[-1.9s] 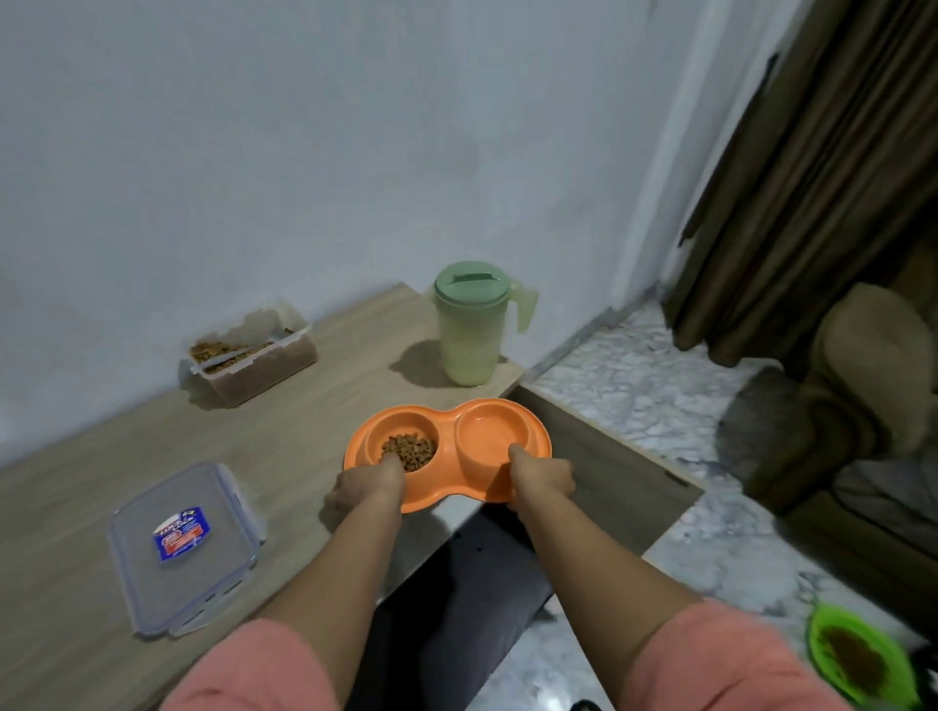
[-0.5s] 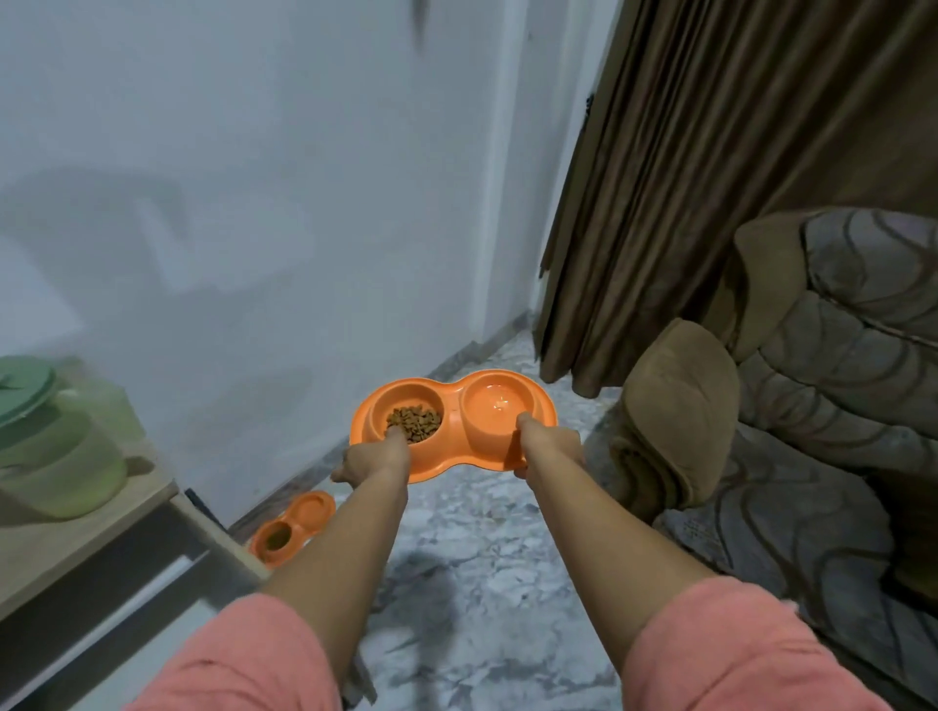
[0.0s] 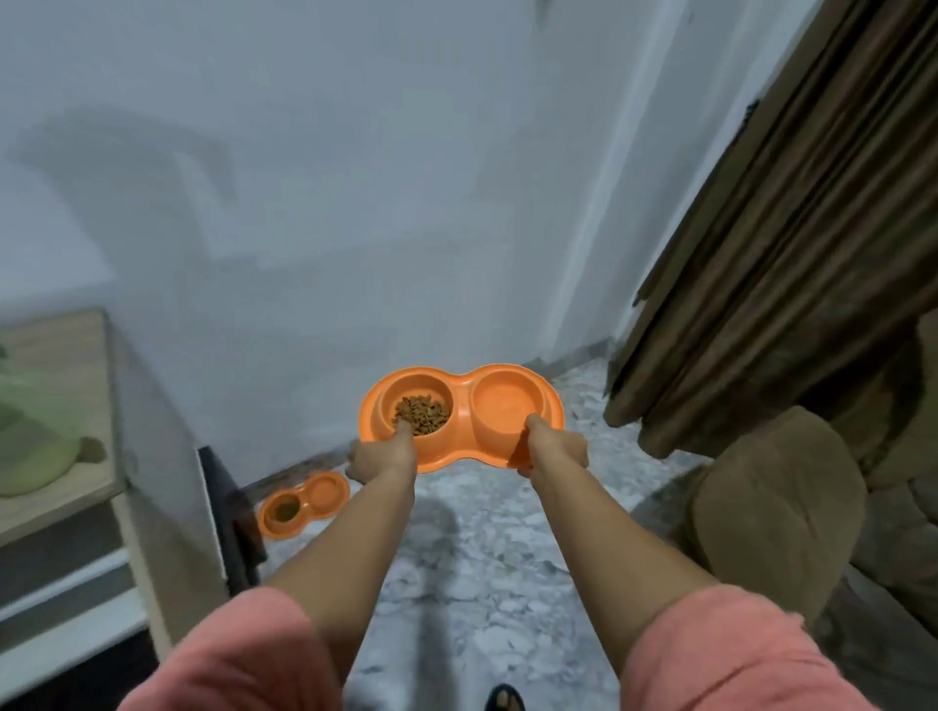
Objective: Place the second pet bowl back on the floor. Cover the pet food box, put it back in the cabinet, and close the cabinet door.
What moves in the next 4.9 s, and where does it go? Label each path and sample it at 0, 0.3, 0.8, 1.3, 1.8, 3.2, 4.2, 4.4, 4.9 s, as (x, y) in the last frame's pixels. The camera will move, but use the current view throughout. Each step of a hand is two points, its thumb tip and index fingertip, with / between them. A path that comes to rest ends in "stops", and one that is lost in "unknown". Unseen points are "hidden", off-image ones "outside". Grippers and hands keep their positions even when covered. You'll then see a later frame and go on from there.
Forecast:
orange double pet bowl: (462, 416) (443, 393) (415, 410) (400, 455) (386, 464) (376, 474) (376, 474) hidden hidden
left hand: (402, 414)/(379, 451) (398, 403)/(381, 432) (379, 418)/(362, 437) (377, 464)/(366, 478) (365, 476)/(359, 489) (353, 409)/(335, 425) (92, 413)/(46, 453) outside outside
right hand: (526, 417)/(549, 439) (499, 379)/(512, 395) (450, 395)/(464, 407) (423, 444)/(434, 452) (408, 453)/(419, 460) (403, 389)/(416, 386) (264, 356)/(282, 369) (171, 409)/(206, 417) outside

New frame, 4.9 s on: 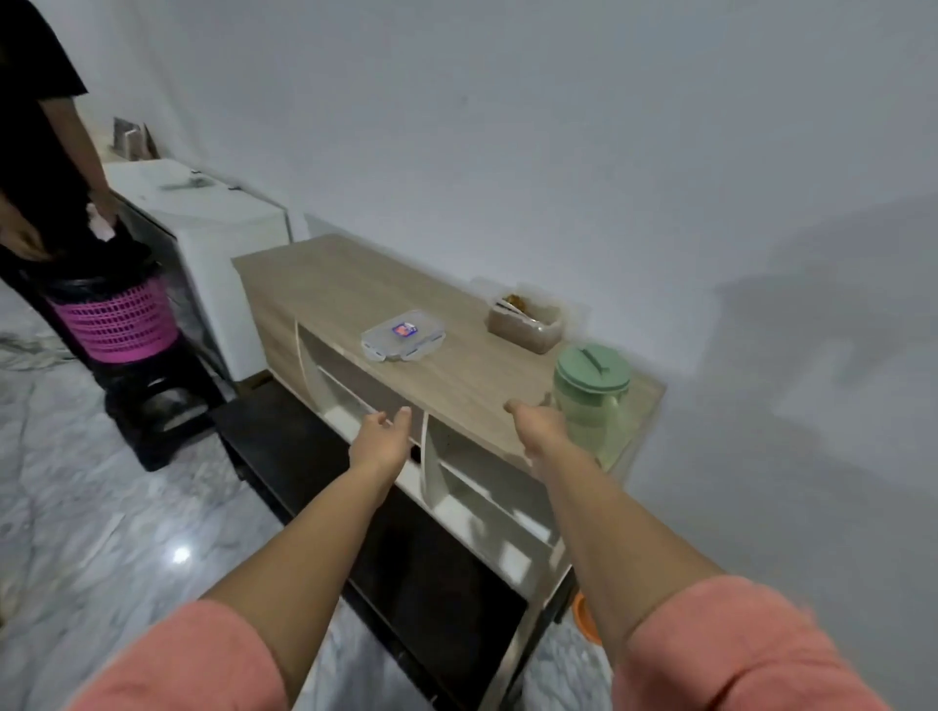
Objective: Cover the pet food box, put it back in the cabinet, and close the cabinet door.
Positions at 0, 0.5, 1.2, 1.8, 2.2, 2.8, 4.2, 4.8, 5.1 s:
clear plastic lid with blue label: (403, 336) (403, 336) (402, 333) (434, 311) (504, 293) (530, 307) stops
left hand: (407, 403)/(392, 414) (341, 350)/(340, 371) (368, 334)/(362, 349) (399, 301)/(410, 296) (476, 276)/(475, 282) (502, 281)/(503, 288) (539, 298)/(537, 299) (504, 297)/(502, 298) (503, 300)/(499, 302)
right hand: (504, 399)/(537, 410) (424, 346)/(428, 366) (429, 317)/(447, 322) (460, 318)/(458, 322) (526, 307)/(521, 310) (556, 315)/(577, 326) (512, 324)/(545, 305) stops

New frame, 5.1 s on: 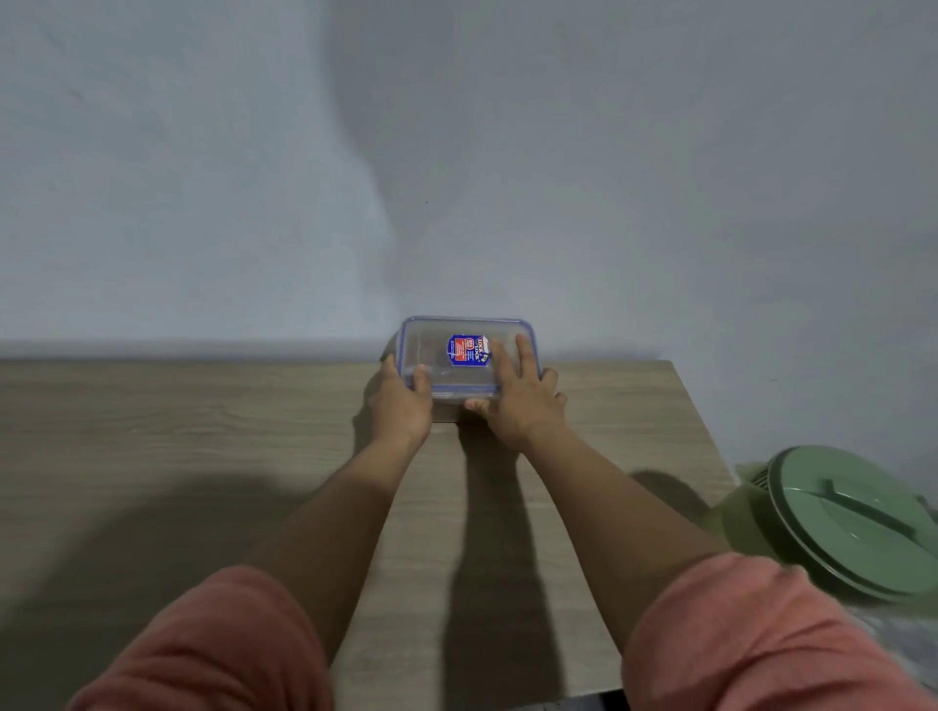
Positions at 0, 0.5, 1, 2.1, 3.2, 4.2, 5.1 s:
clear plastic lid with blue label: (467, 355) (469, 357) (469, 366) (470, 370) outside outside (575, 616)
clear plastic pet food box: (463, 396) (466, 401) (465, 411) (472, 415) outside outside (569, 637)
left hand: (416, 364)/(395, 360) (411, 379)/(370, 379) (412, 390)/(375, 383) (413, 382)/(404, 390) outside outside (529, 645)/(511, 619)
right hand: (468, 397)/(494, 339) (498, 401)/(515, 340) (502, 406)/(526, 342) (524, 379)/(524, 390) outside outside (631, 632)/(637, 596)

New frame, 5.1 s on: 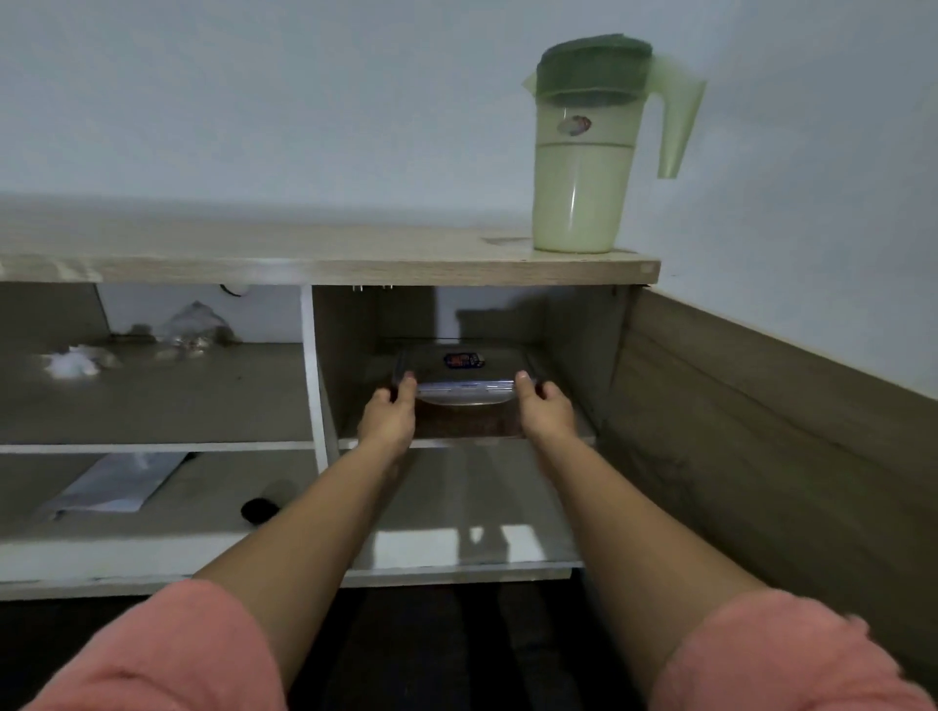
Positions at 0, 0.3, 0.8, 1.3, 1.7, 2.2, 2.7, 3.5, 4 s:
wooden cabinet door: (762, 462) (762, 462) (762, 462) (762, 462) (719, 465) (709, 500) (620, 504) (497, 421) (494, 416)
left hand: (408, 370)/(404, 395) (409, 367)/(399, 392) (406, 399)/(390, 407) (443, 288)/(411, 312) (567, 221)/(514, 223) (430, 296)/(403, 259) (330, 265)/(356, 260) (285, 269)/(345, 265) (280, 267)/(344, 266)
right hand: (521, 371)/(541, 381) (520, 372)/(543, 381) (518, 391)/(544, 399) (603, 279)/(637, 308) (812, 235)/(821, 255) (853, 370)/(892, 376) (631, 395)/(695, 405) (352, 295)/(350, 325) (377, 282)/(364, 323)

